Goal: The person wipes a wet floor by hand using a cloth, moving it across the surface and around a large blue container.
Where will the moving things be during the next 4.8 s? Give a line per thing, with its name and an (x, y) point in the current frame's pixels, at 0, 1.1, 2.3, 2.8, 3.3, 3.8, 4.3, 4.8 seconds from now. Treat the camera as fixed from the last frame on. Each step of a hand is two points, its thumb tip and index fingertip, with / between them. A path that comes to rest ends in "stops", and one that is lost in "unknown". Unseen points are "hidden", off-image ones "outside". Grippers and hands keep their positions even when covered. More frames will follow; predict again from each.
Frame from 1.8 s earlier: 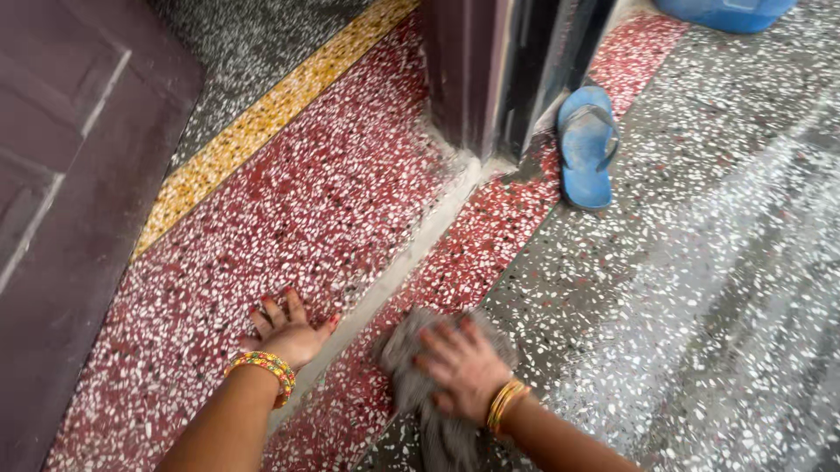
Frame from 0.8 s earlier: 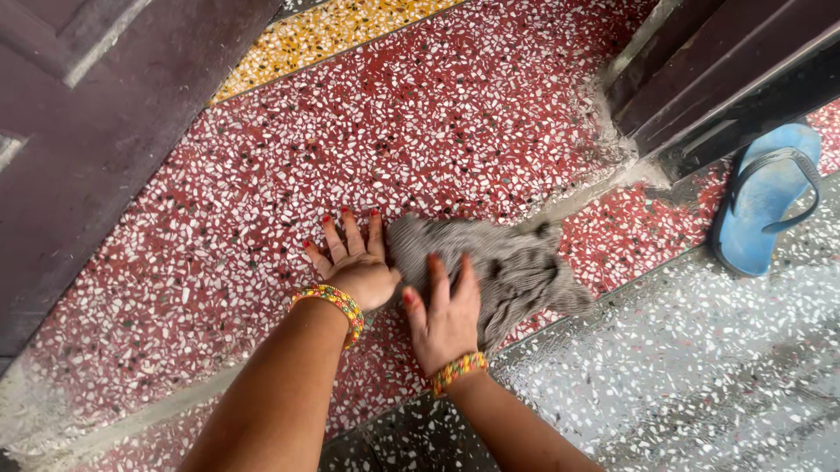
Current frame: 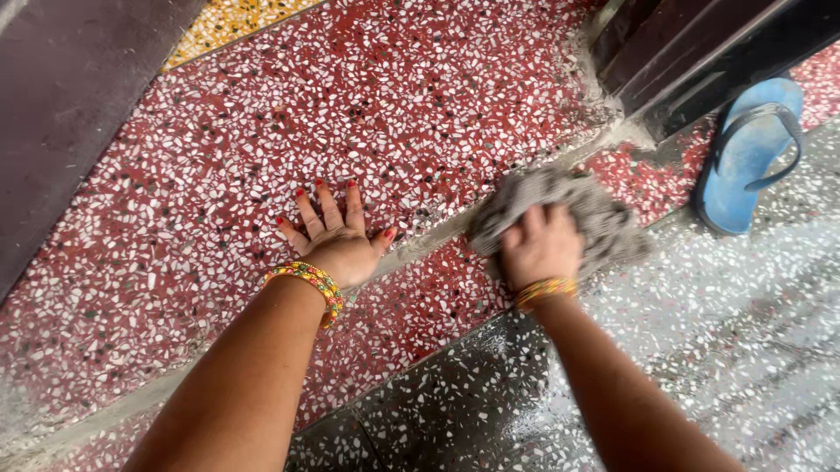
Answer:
gray-brown cleaning cloth: (562, 216) (565, 281) (534, 449) (431, 359) outside outside outside outside
left hand: (390, 232)/(350, 188) (419, 277)/(362, 205) (445, 312)/(391, 224) (487, 254)/(427, 169) (484, 307)/(470, 237) (392, 450)/(373, 364) outside/(331, 379) (454, 407)/(432, 318)
right hand: (513, 229)/(528, 218) (527, 309)/(564, 286) outside/(521, 454) (446, 400)/(472, 361) outside outside outside outside

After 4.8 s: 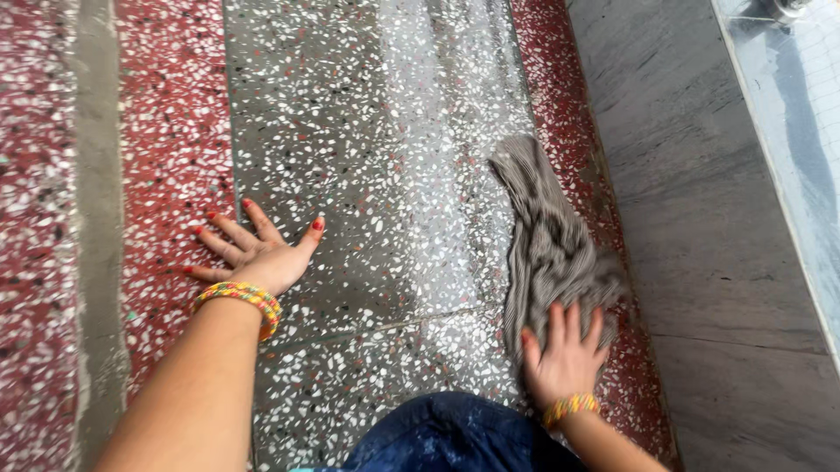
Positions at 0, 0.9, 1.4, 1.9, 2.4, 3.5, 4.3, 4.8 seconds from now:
gray-brown cleaning cloth: (554, 262) (462, 165) (350, 104) (284, 133) (280, 119) (155, 229) (195, 309) (368, 301)
left hand: (323, 222)/(244, 200) (151, 228)/(22, 209) (145, 242)/(31, 210) (140, 236)/(27, 201) (86, 289)/outside (56, 255)/outside (88, 229)/outside (127, 210)/(19, 191)
right hand: (523, 333)/(556, 304) (500, 172)/(512, 138) (311, 120)/(334, 80) (249, 156)/(261, 113) (247, 139)/(258, 96) (126, 285)/(122, 217) (184, 358)/(158, 310) (366, 358)/(353, 309)

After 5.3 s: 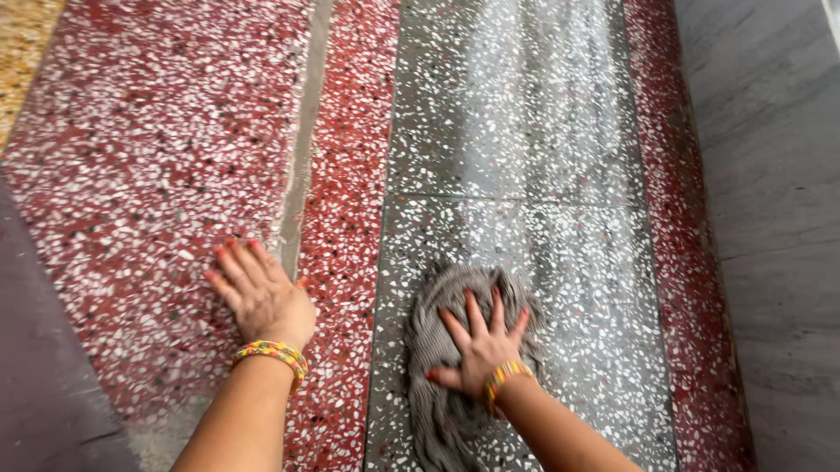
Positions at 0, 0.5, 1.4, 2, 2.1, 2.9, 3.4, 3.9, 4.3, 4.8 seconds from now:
gray-brown cleaning cloth: (466, 347) (478, 282) (541, 397) (521, 377) (518, 360) (534, 315) (626, 321) (617, 417) (531, 351) (316, 319)
left hand: (306, 278)/(253, 241) (412, 346)/(338, 302) (422, 306)/(348, 252) (402, 296)/(336, 246) (400, 289)/(341, 243) outside/(416, 389) (424, 424)/(405, 341) (421, 353)/(401, 288) (360, 359)/(337, 315) (261, 367)/(240, 343)
right hand: (427, 378)/(448, 311) (442, 287)/(472, 236) (524, 432)/(538, 373) (484, 424)/(524, 355) (485, 405)/(518, 335) (513, 332)/(537, 277) (617, 354)/(652, 318) (607, 452)/(649, 413) (503, 402)/(515, 344) (326, 365)/(302, 318)

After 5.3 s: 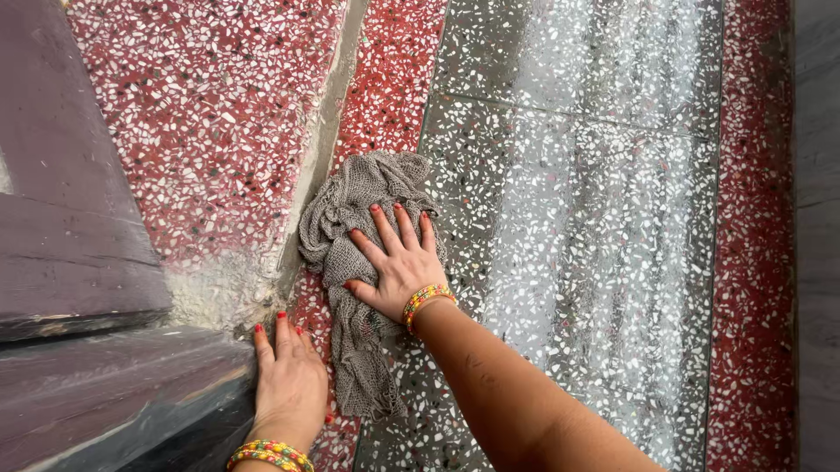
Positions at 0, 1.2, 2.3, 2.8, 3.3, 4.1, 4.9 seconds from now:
gray-brown cleaning cloth: (365, 256) (532, 338) (709, 393) outside outside outside (680, 405)
left hand: (314, 368)/(300, 331) (361, 430)/(339, 371) (532, 454)/(518, 343) (534, 451)/(533, 337) (535, 449)/(532, 334) (536, 445)/(532, 332) (525, 433)/(522, 324)
right hand: (347, 285)/(357, 230) (519, 385)/(559, 336) (688, 425)/(740, 379) outside outside outside (721, 394)/(744, 363)

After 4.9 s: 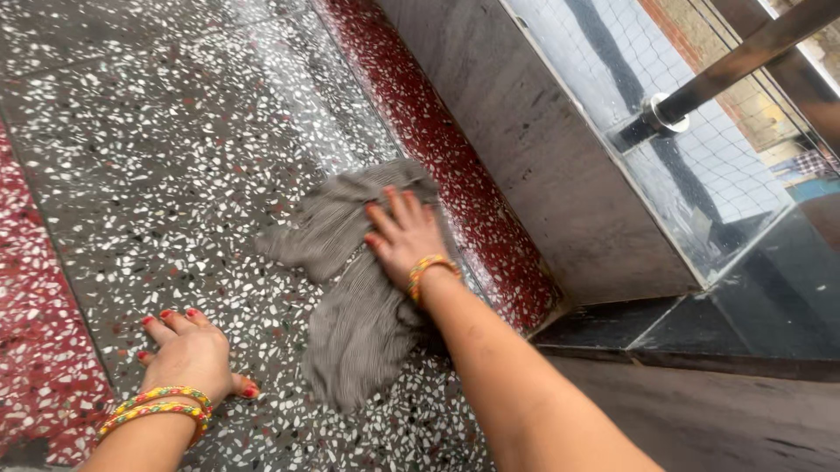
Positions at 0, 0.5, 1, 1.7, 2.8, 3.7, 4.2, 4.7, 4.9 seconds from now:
gray-brown cleaning cloth: (361, 269) (452, 289) (433, 410) (402, 416) outside outside outside (365, 397) (221, 462)
left hand: (256, 392)/(186, 311) (254, 400)/(186, 312) (265, 436)/(185, 342) (249, 403)/(171, 317) outside outside outside outside outside
right hand: (370, 239)/(374, 207) (470, 287)/(498, 267) (431, 459)/(434, 384) (417, 459)/(395, 379) outside/(467, 420) outside outside (356, 377)/(377, 324) outside/(160, 410)

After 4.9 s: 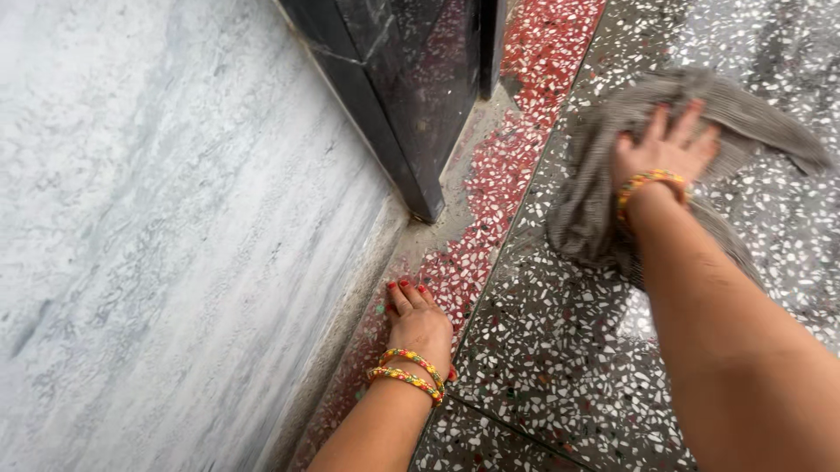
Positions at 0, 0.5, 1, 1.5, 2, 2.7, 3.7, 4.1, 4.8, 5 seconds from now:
gray-brown cleaning cloth: (656, 164) (499, 254) (653, 292) (752, 319) (777, 261) (736, 147) (805, 265) (521, 331) (567, 275) (527, 282)
left hand: (443, 369)/(416, 286) (432, 368)/(406, 286) (433, 389)/(395, 292) (557, 352)/(489, 264) (584, 355)/(510, 257) (580, 342)/(513, 250) (569, 353)/(504, 263) (448, 320)/(418, 282) (395, 345)/(378, 314) (385, 352)/(372, 318)
right hand: (627, 140)/(664, 107) (458, 281)/(453, 237) (673, 283)/(683, 240) (728, 312)/(776, 284) outside (629, 130)/(645, 100) (721, 258)/(747, 230) (432, 406)/(421, 363) (530, 251)/(550, 226) (447, 289)/(462, 253)

